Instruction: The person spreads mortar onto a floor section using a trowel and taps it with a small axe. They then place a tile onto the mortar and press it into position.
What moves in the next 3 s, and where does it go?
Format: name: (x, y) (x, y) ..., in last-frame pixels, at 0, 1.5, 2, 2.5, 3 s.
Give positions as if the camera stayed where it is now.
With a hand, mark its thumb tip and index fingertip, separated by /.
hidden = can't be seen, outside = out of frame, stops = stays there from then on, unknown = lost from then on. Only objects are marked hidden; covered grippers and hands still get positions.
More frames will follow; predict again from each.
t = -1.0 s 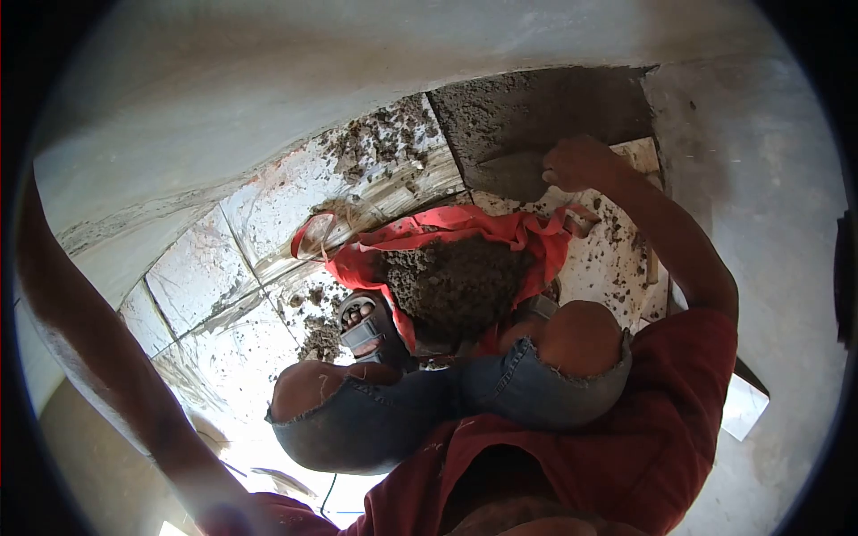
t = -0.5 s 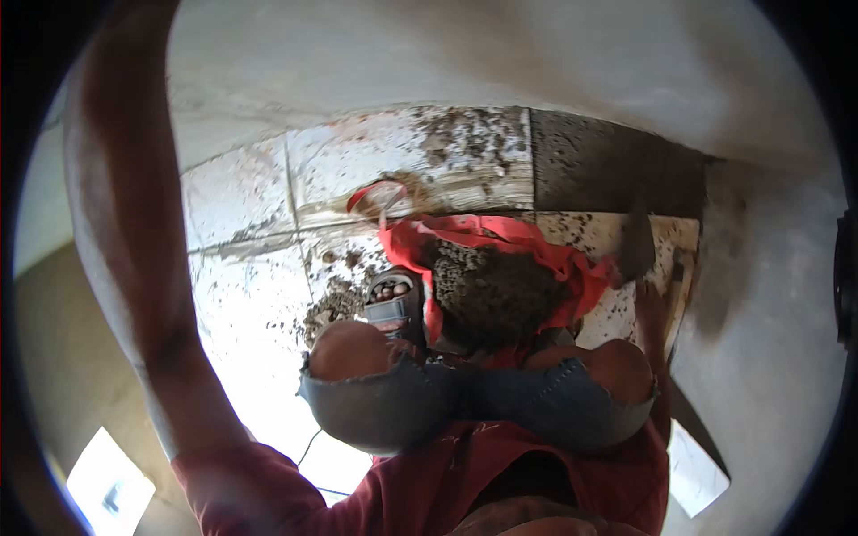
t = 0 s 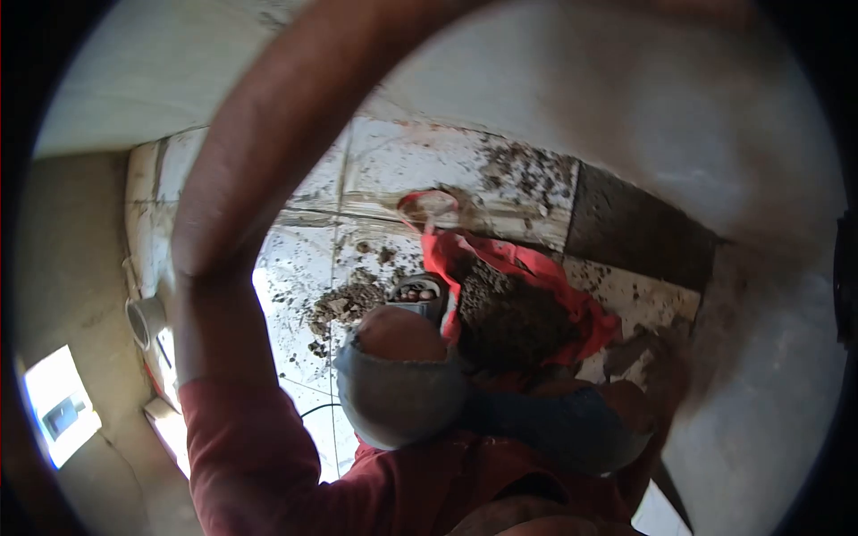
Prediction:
white marble-patterned tile: (658, 515) (658, 515) (658, 515) (661, 525) (640, 516)
right hand: (671, 345)/(665, 333) outside outside outside outside

